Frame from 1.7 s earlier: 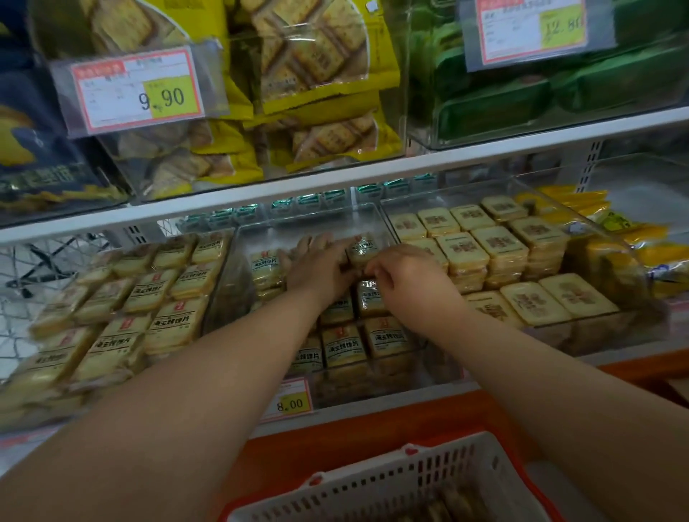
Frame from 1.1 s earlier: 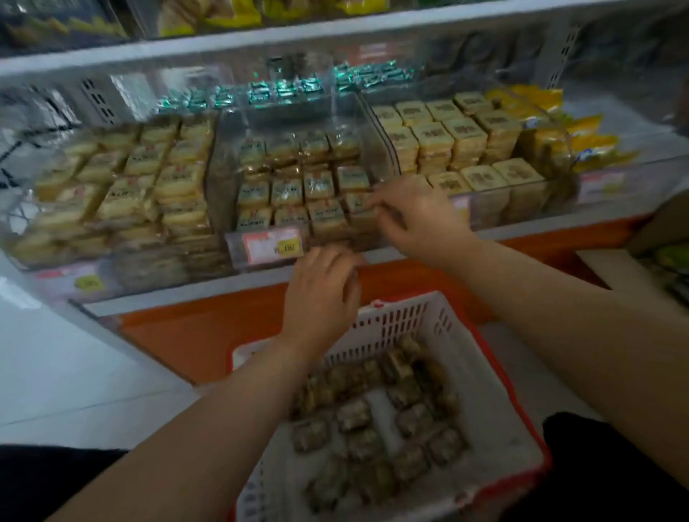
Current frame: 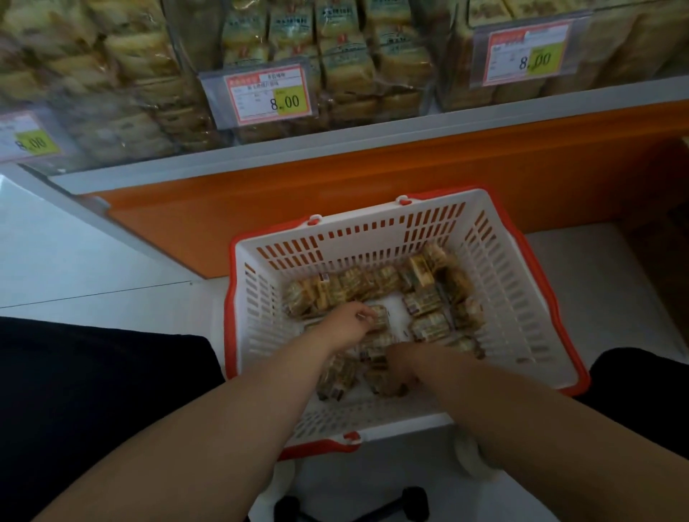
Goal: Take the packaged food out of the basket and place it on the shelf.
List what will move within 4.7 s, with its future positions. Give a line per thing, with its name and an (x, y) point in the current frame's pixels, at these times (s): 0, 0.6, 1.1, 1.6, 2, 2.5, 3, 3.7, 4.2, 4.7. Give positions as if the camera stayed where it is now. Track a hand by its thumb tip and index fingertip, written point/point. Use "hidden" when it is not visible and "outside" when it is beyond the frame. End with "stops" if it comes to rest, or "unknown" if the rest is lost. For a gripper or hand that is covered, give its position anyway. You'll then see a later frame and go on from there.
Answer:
wrapped toast cracker packet: (384, 380) (353, 260) (312, 201) outside outside outside stops
left hand: (372, 316)/(375, 317) (344, 257)/(352, 249) (319, 179)/(340, 168) outside (191, 29)/outside (187, 30)/outside (209, 20)/outside (358, 306)/(364, 292) (358, 335)/(362, 326) (342, 318)/(348, 307)
right hand: (391, 385)/(398, 376) (373, 267)/(359, 233) (356, 238)/(351, 166) (283, 45)/outside outside (247, 29)/outside (269, 8)/outside (415, 315)/(408, 321) (407, 376)/(407, 360) (398, 355)/(406, 361)

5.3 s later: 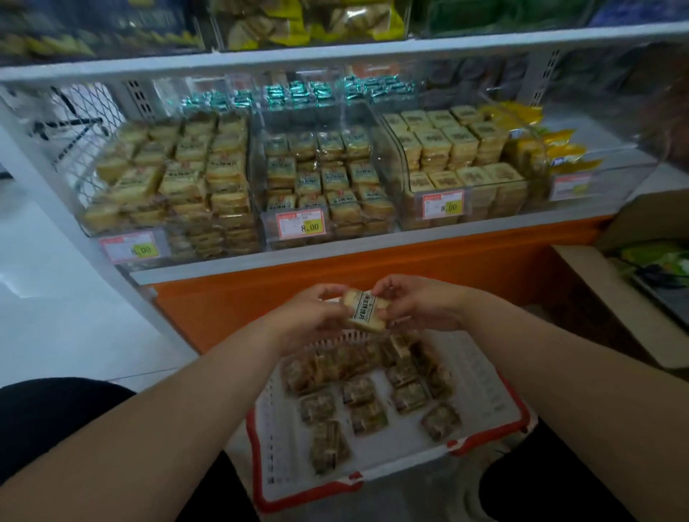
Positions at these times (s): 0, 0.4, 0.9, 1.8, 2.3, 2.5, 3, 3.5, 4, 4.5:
wrapped toast cracker packet: (365, 310) (343, 232) (337, 161) (310, 170) stops
wrapped toast cracker packet: (409, 397) (409, 397) (409, 397) (409, 397) (409, 397) (409, 397) (409, 397) (409, 397) (406, 404) (388, 379)
left hand: (351, 312)/(350, 292) (334, 246)/(332, 227) (329, 157)/(321, 178) (296, 192)/(294, 158) (298, 193)/(301, 164) (298, 198)/(303, 165) (345, 211)/(350, 200) (373, 363)/(376, 362) (362, 379)/(363, 374) (356, 385)/(360, 372)
right hand: (380, 319)/(371, 300) (358, 258)/(372, 228) (327, 188)/(340, 140) (306, 180)/(308, 163) (343, 179)/(336, 157) (380, 197)/(370, 193) (402, 269)/(393, 266) (404, 394)/(400, 382) (413, 405)/(386, 388) (385, 356)/(380, 377)

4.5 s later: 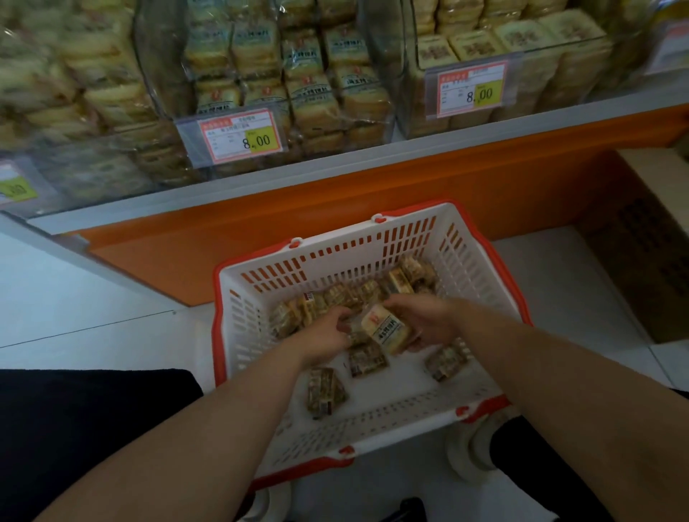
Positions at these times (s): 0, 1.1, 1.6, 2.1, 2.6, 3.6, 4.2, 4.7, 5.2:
wrapped toast cracker packet: (385, 328) outside (303, 43) (304, 40) stops
wrapped toast cracker packet: (445, 362) (445, 362) (445, 362) (445, 362) (445, 362) (446, 371) (398, 318) (344, 192) (361, 28)
left hand: (348, 336)/(354, 319) outside/(270, 2) (270, 58)/(264, 50) (277, 58)/(266, 43) (329, 109)/(330, 87) (379, 304)/(379, 305) (370, 273)/(371, 274) (338, 211)/(339, 203) outside/(320, 39)
right hand: (383, 303)/(376, 326) (290, 52)/outside (291, 74)/(300, 16) (297, 80)/(296, 8) (355, 107)/(346, 75) (411, 365)/(423, 344) (392, 308)/(381, 299) (356, 197)/(391, 123) (348, 90)/outside

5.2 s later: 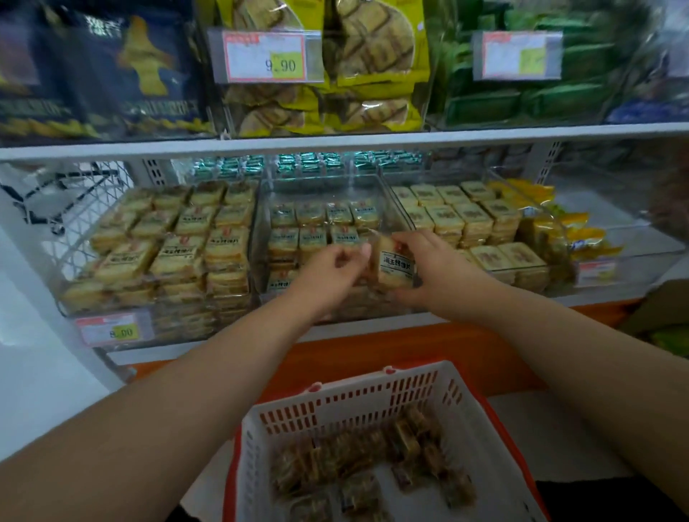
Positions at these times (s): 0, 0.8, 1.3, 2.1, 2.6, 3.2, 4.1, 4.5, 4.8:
wrapped toast cracker packet: (394, 264) (364, 234) (363, 236) (371, 233) (374, 233) (373, 231) (376, 237) stops
left hand: (371, 246)/(365, 260) (344, 241)/(346, 225) (347, 244)/(344, 225) (354, 246)/(348, 225) (345, 246)/(344, 224) (350, 257)/(350, 226) (302, 258)/(301, 232) (334, 260)/(337, 248) (375, 417)/(381, 402)
right hand: (383, 294)/(390, 230) (384, 237)/(370, 217) (378, 242)/(376, 230) (372, 265)/(370, 246) (365, 266)/(372, 233) (365, 260)/(374, 237) (376, 285)/(359, 264) (402, 299)/(385, 307) (415, 384)/(404, 394)

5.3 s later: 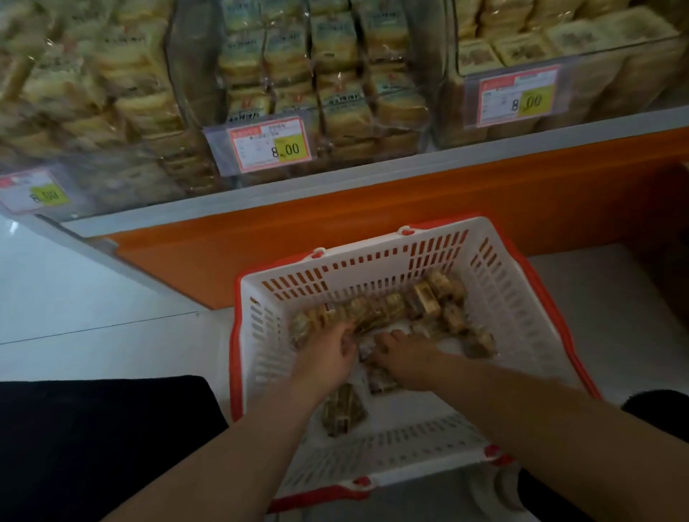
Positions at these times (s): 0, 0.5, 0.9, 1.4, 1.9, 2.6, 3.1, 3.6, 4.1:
wrapped toast cracker packet: (371, 352) (387, 359) (379, 364) (347, 237) (230, 24) (242, 92) stops
wrapped toast cracker packet: (382, 379) (382, 379) (382, 379) (382, 379) (382, 379) (382, 379) (382, 379) (382, 379) (407, 412)
left hand: (354, 340)/(354, 323) (327, 345)/(332, 334) (332, 325)/(337, 317) (319, 214)/(335, 216) (137, 32)/outside (205, 126)/(216, 88) (354, 245)/(358, 236) (362, 338)/(359, 345) (340, 353)/(344, 344)
right hand: (392, 362)/(369, 349) (389, 373)/(379, 350) (368, 338)/(376, 347) (344, 183)/(321, 221) (230, 25)/(261, 30) (252, 91)/(279, 99) (382, 183)/(380, 192) (388, 376)/(389, 354) (397, 421)/(383, 384)

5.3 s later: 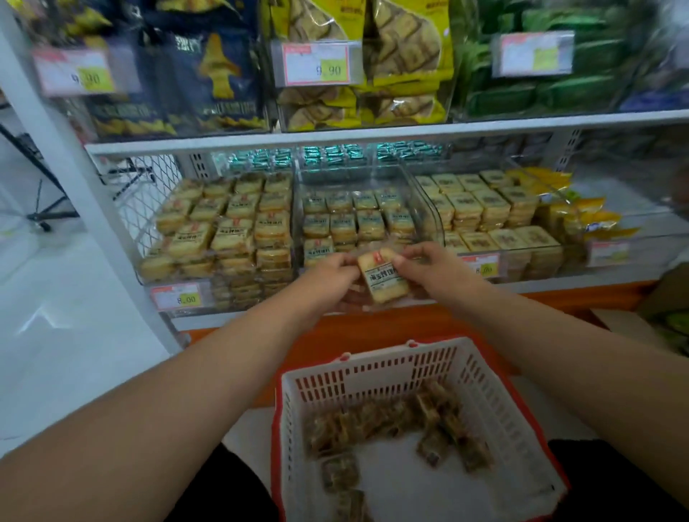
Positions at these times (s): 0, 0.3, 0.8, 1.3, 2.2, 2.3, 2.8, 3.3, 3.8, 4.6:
wrapped toast cracker packet: (381, 276) (365, 223) (350, 249) (352, 248) (352, 253) (352, 253) (352, 253) (352, 253) (352, 253) hidden
wrapped toast cracker packet: (434, 447) (434, 447) (434, 447) (434, 447) (434, 447) (434, 447) (423, 449) (410, 451) (408, 374) (388, 219)
left hand: (362, 267)/(370, 263) (334, 238)/(336, 215) (326, 268)/(331, 240) (349, 266)/(341, 242) (389, 306)/(393, 273) (393, 335)/(397, 311) (388, 439)/(387, 432) (379, 423)/(374, 408) (384, 367)/(388, 361) (371, 276)/(369, 246)
right hand: (389, 258)/(394, 261) (374, 207)/(386, 213) (356, 236)/(364, 239) (353, 248)/(370, 254) (407, 253)/(399, 254) (414, 285)/(407, 287) (428, 452)/(419, 436) (396, 432)/(407, 441) (403, 348)/(391, 365) (386, 212)/(408, 204)

